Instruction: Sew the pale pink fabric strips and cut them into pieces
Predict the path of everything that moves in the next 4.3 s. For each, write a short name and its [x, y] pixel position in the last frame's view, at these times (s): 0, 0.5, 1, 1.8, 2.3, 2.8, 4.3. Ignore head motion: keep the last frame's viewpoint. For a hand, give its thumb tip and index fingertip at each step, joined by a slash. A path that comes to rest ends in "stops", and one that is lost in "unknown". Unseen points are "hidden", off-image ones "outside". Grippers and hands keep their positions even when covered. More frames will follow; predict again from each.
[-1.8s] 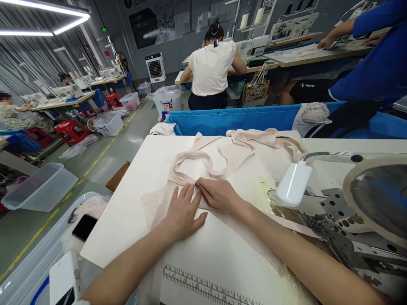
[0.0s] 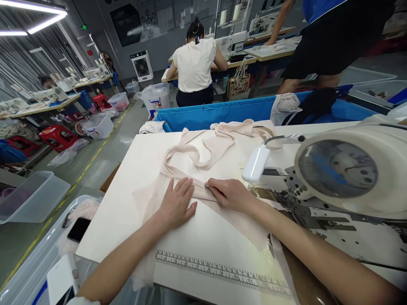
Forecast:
pale pink fabric strip: [196, 184] [198, 180] [202, 185] [205, 181] [208, 184] [209, 185] [212, 185]
left hand: [194, 201]/[196, 187] [201, 205]/[202, 189] [200, 204]/[203, 189] [213, 209]/[214, 193] [212, 209]/[214, 194] [224, 217]/[223, 198] [235, 219]/[237, 204]
right hand: [213, 187]/[211, 192] [208, 184]/[205, 187] [218, 191]/[220, 196] [219, 189]/[216, 191] [234, 197]/[235, 203] [232, 193]/[228, 196] [244, 200]/[238, 203]

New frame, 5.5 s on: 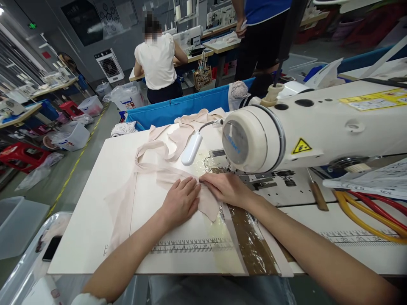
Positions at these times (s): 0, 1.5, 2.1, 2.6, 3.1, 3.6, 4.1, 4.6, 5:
left hand: [198, 197]/[201, 186] [206, 198]/[207, 184] [211, 201]/[210, 184] stops
right hand: [205, 182]/[201, 185] [213, 183]/[210, 186] [220, 183]/[214, 182] [217, 183]/[212, 185] [219, 184]/[216, 189] [222, 184]/[215, 182] [218, 183]/[212, 183] [220, 184]/[218, 188] [217, 184]/[214, 186]

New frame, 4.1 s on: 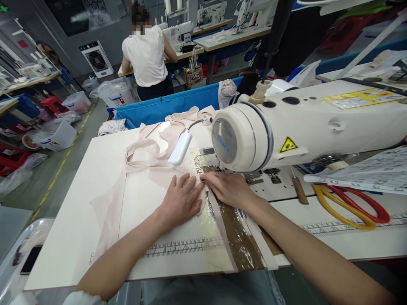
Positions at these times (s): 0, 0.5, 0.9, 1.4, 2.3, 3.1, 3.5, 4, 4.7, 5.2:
pale pink fabric strip: [165, 169] [166, 169] [165, 168] [165, 169] [158, 175] [155, 177] [157, 176] [157, 176] [155, 177] [159, 187]
left hand: [201, 199]/[202, 183] [201, 199]/[202, 183] [201, 199]/[202, 183] [201, 200]/[202, 184] [183, 185]/[180, 182] [182, 172]/[179, 168] [185, 175]/[180, 165] [186, 177]/[181, 167] [186, 178]/[181, 169] [185, 204]/[191, 189]
right hand: [208, 181]/[203, 181] [210, 182]/[208, 186] [208, 182]/[204, 184] [217, 180]/[211, 180] [203, 182]/[199, 183] [196, 176]/[193, 177] [191, 175]/[192, 177] [192, 178]/[192, 178] [200, 178]/[197, 183] [177, 213]/[169, 217]

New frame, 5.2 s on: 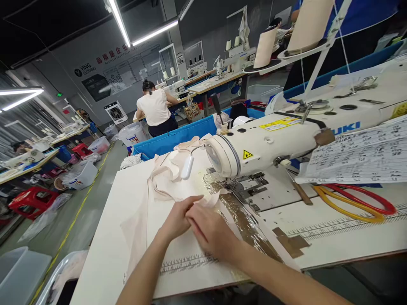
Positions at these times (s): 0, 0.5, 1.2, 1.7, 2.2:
left hand: [200, 214]/[203, 202] [109, 207]/[111, 215] [73, 214]/[72, 211] [165, 203]/[163, 206] [142, 195]/[139, 189]
right hand: [193, 217]/[187, 222] [219, 217]/[209, 209] [203, 189]/[211, 197] stops

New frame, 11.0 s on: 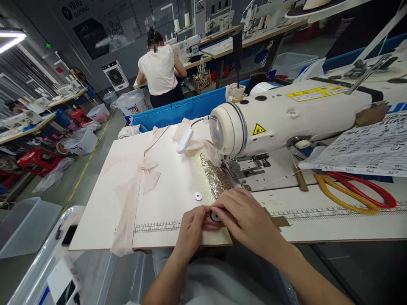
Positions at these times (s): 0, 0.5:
left hand: [207, 204]/[220, 212] [226, 223]/[222, 220]
right hand: [217, 203]/[218, 213] [236, 195]/[233, 201]

